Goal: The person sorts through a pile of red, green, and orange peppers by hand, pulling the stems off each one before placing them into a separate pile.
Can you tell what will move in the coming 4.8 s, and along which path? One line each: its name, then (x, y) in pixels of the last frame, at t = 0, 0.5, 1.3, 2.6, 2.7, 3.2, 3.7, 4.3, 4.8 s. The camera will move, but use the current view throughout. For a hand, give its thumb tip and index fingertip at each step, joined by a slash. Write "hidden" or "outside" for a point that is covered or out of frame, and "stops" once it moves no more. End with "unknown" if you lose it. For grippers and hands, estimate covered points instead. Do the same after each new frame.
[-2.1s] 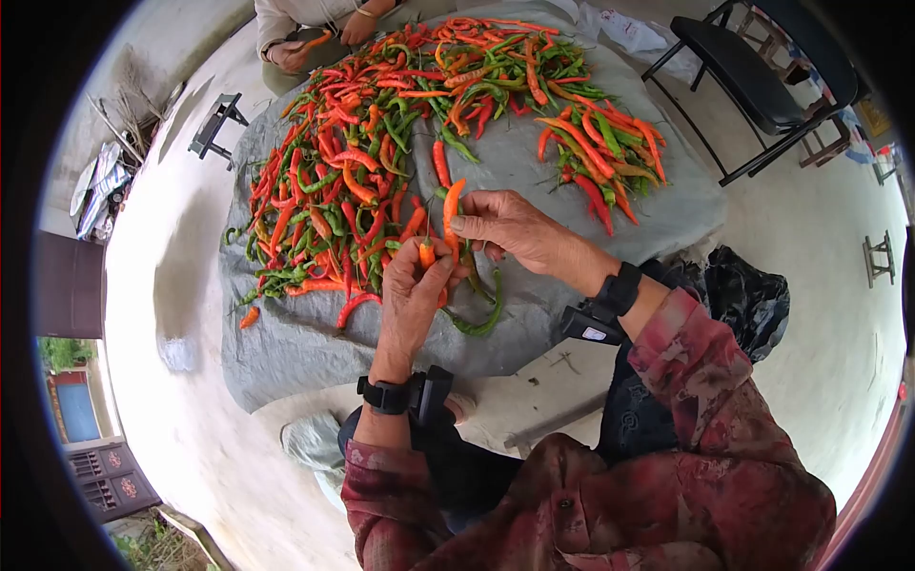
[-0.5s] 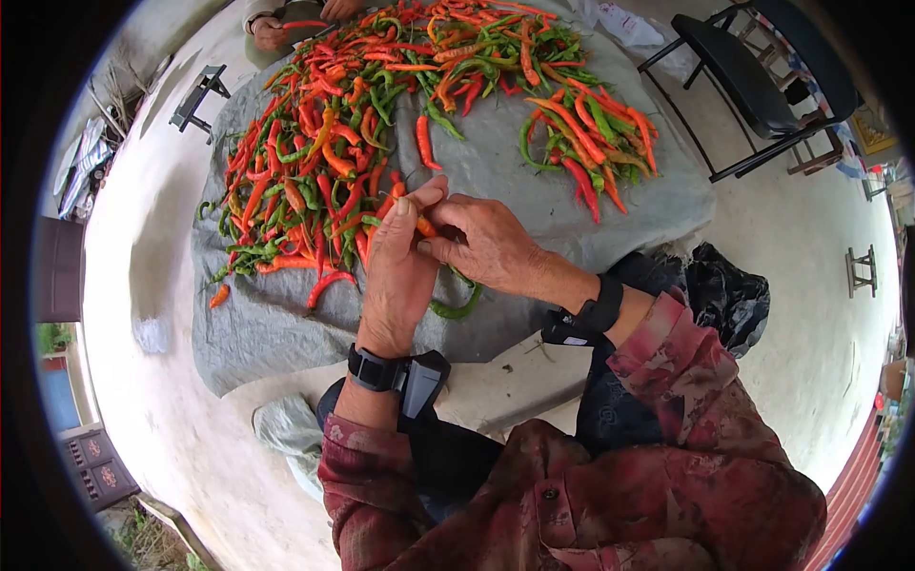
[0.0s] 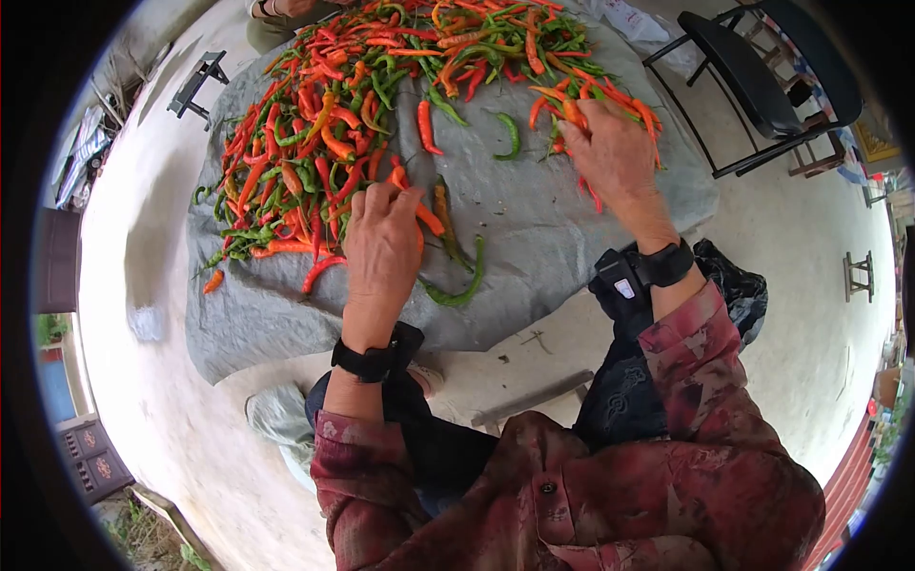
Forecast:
orange pepper with stem: (573, 114) (561, 160) (561, 160) (561, 160) (561, 160) hidden hidden hidden hidden
bright orange pepper: (426, 217) (431, 182) (558, 116) (567, 123) (567, 123) hidden hidden hidden hidden
olive brown pepper: (445, 218) (445, 218) (445, 204) (579, 87) hidden hidden hidden hidden hidden
tapered red pepper: (426, 127) (426, 127) (426, 127) (426, 127) (426, 127) hidden hidden (452, 151) (451, 164)
brownish orange pepper: hidden hidden hidden hidden hidden hidden hidden (461, 165) (421, 187)
left hand: (407, 210)/(411, 187) (430, 199)/(429, 190) (450, 218)/(434, 189) (417, 177)/(413, 165) (433, 172)/(444, 149) (436, 118)/(452, 99) (437, 128)/(445, 122) (475, 227)/(488, 209) (410, 203)/(400, 191)
right hand: (558, 127)/(580, 120) (486, 182)/(488, 169) (564, 128)/(570, 112) (580, 120)/(592, 111) (609, 107)/(622, 88) (607, 117)/(619, 98) (598, 120)/(611, 111) (486, 163)/(458, 194) (431, 203)/(438, 193)

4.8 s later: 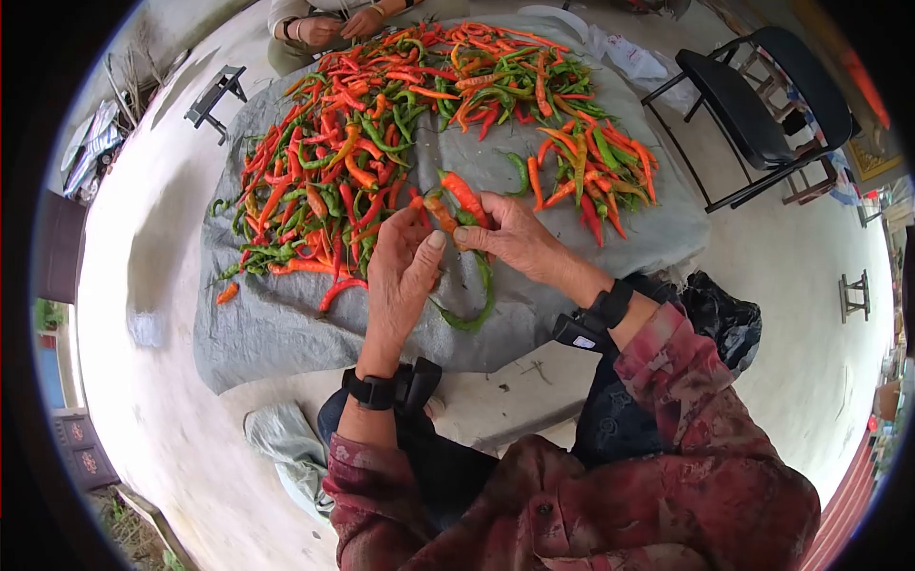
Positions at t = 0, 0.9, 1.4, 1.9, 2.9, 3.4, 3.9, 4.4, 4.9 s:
tapered red pepper: (465, 198) (446, 250) hidden hidden hidden hidden hidden hidden hidden
brownish orange pepper: (443, 218) (400, 219) (425, 210) (457, 195) (516, 172) hidden hidden hidden hidden
light green pepper: hidden hidden hidden hidden (420, 254) (420, 246) (429, 222) (465, 200) (550, 141)
left hand: (434, 232)/(423, 221) (423, 209)/(419, 197) (447, 201)/(445, 195) (387, 187)/(410, 187) (379, 217)/(383, 196) (423, 252)/(411, 231) (431, 225)/(423, 219) (439, 256)/(435, 253) (426, 240)/(422, 235)
right hand: (452, 234)/(456, 225) (472, 256)/(484, 262) (539, 190)/(560, 173) (516, 217)/(526, 208) (514, 206)/(519, 189) (546, 175)/(548, 164) (437, 268)/(448, 253) (453, 222)/(456, 229) (570, 130)/(553, 144)

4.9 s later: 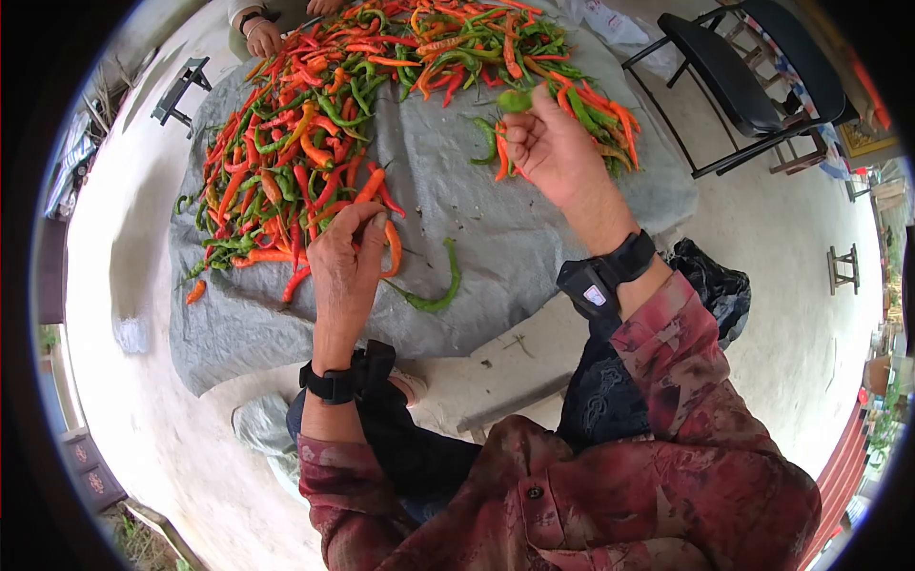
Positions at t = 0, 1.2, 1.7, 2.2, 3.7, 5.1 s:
long hooked green pepper: (446, 295) (519, 106) (537, 152) stops
curved orange pepper: (393, 250) (390, 233) (412, 236) (418, 215) hidden hidden
thick orange-red pepper: (370, 187) (370, 187) (370, 187) (370, 187) (541, 105) hidden
bright red pepper: (389, 200) (389, 200) (389, 200) (389, 200) (389, 200) (450, 208)
left hand: (381, 219)/(377, 213) (403, 237)/(384, 222) (407, 224)/(395, 202) (365, 197)/(355, 195) (395, 218)/(400, 203) (378, 221)/(373, 201)
right hand: (538, 89)/(520, 105) (508, 125)/(510, 129) (456, 193)/(457, 179) (423, 243)/(434, 226) (528, 116)/(551, 112) (431, 197)/(425, 204)

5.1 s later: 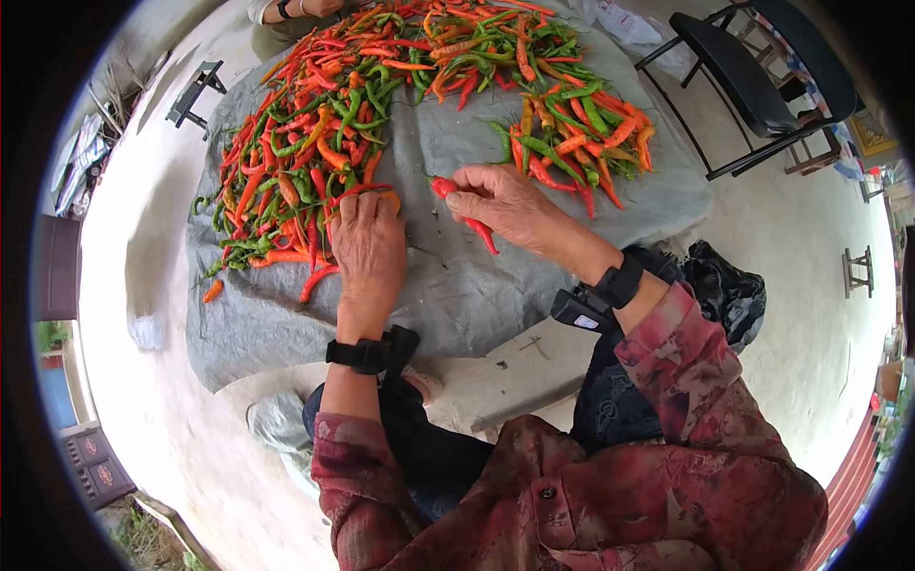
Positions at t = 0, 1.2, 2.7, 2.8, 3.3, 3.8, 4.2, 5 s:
bright red pepper: (465, 211) (566, 156) stops
curled yellow-orange pepper: (392, 200) (438, 215) (601, 169) stops
slender green pepper: hidden hidden (449, 207) (446, 213) (458, 244) (468, 280) (549, 163) (564, 124)
wrinkled green pepper: hidden hidden (427, 220) (427, 220) (427, 220) (413, 200) (411, 184) (413, 200)
left hand: (394, 223)/(389, 204) (433, 234)/(422, 228) (424, 261)/(428, 249) (418, 263)/(422, 247) (359, 243)/(359, 225) (432, 252)/(429, 233) (416, 220)/(419, 197) (394, 187)/(388, 174)
right hand: (446, 200)/(440, 207) (445, 186)/(436, 191) (458, 184)/(461, 176) (454, 191)/(457, 176) (444, 205)/(442, 193) (443, 249)/(442, 229) (546, 122)/(548, 114) (447, 196)/(449, 192)

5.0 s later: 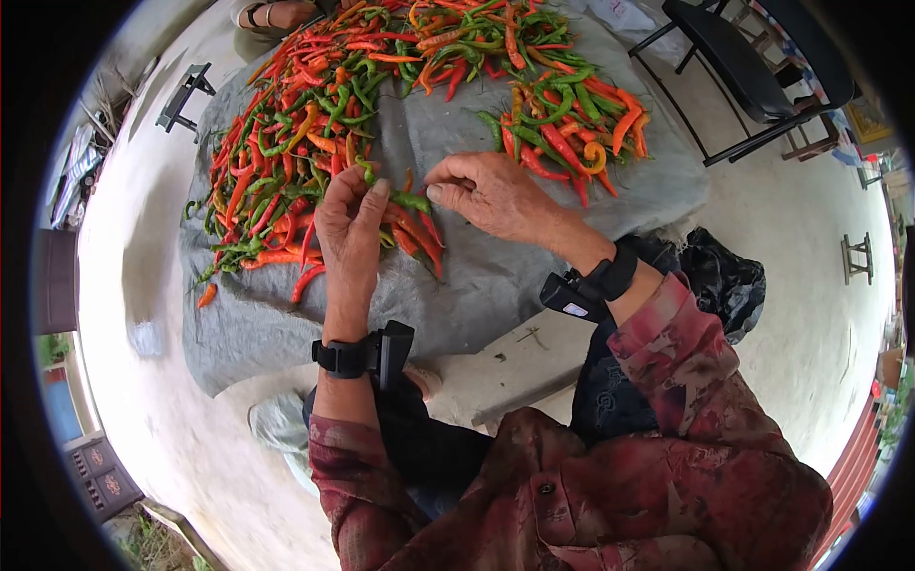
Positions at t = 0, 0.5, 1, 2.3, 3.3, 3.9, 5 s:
wrinkled green pepper: (400, 196) (434, 152) hidden hidden hidden hidden hidden
long orange pepper: (416, 236) (416, 236) (419, 234) (551, 67) hidden hidden hidden
slim red-orange pepper: (407, 184) (407, 184) (407, 184) (400, 194) (423, 185) (535, 108) hidden
small dark red pepper: (430, 228) (430, 228) (430, 228) (430, 228) (430, 228) (423, 210) (494, 98)
left hand: (380, 183)/(374, 169) (414, 207)/(414, 214) (384, 208)/(387, 195) (398, 213)/(389, 189) (414, 193)/(412, 192) (434, 230)/(422, 214) (367, 208)/(355, 174)
right hand: (435, 190)/(438, 186) (431, 185)/(437, 185) (592, 67)/(567, 74) (573, 98)/(576, 89) (435, 206)/(436, 208) (533, 120)/(549, 94) (507, 123)/(513, 113)

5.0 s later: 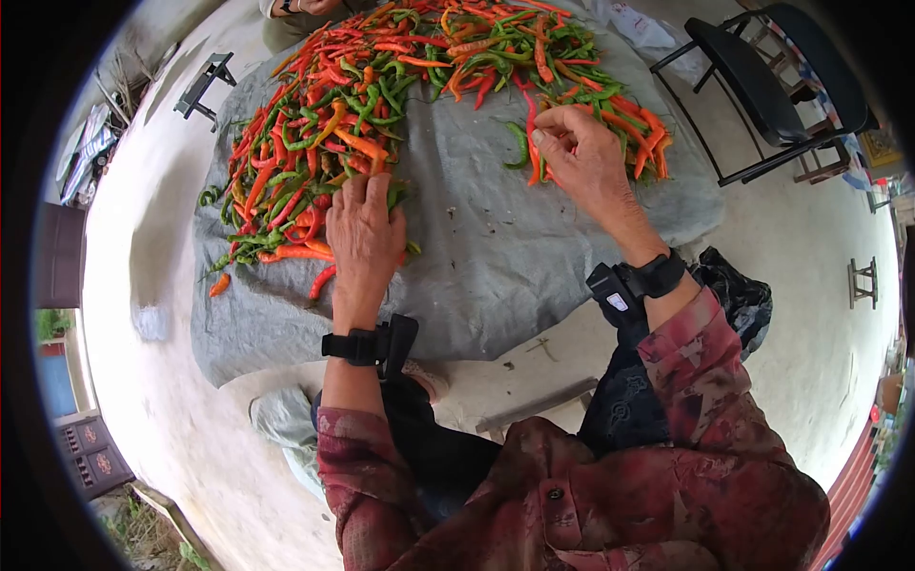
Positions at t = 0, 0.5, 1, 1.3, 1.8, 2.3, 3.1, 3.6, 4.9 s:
large orange pepper: hidden (457, 214) (435, 245) (443, 216) (562, 107) (515, 130) stops
long pointed red pepper: hidden (383, 207) (383, 271) (377, 293) (408, 280) (424, 261) (515, 188) (528, 196) (528, 196)
dark green pepper: hidden (414, 200) (414, 200) (414, 200) (414, 200) (414, 200) (414, 200) (442, 171) (598, 100)
left hand: (393, 210)/(384, 175) (430, 248)/(438, 228) (354, 221)/(347, 195) (366, 214)/(369, 193) (398, 195)/(421, 194) (390, 196)/(395, 175) (393, 207)/(385, 194) (387, 219)/(383, 216) (430, 223)/(418, 201)
right hand: (539, 137)/(545, 127) (470, 183)/(473, 180) (430, 216)/(433, 201) (437, 199)/(442, 145) (559, 107)/(572, 93) (427, 254)/(434, 242) (498, 184)/(502, 159) (422, 201)/(430, 196) (578, 120)/(594, 118)

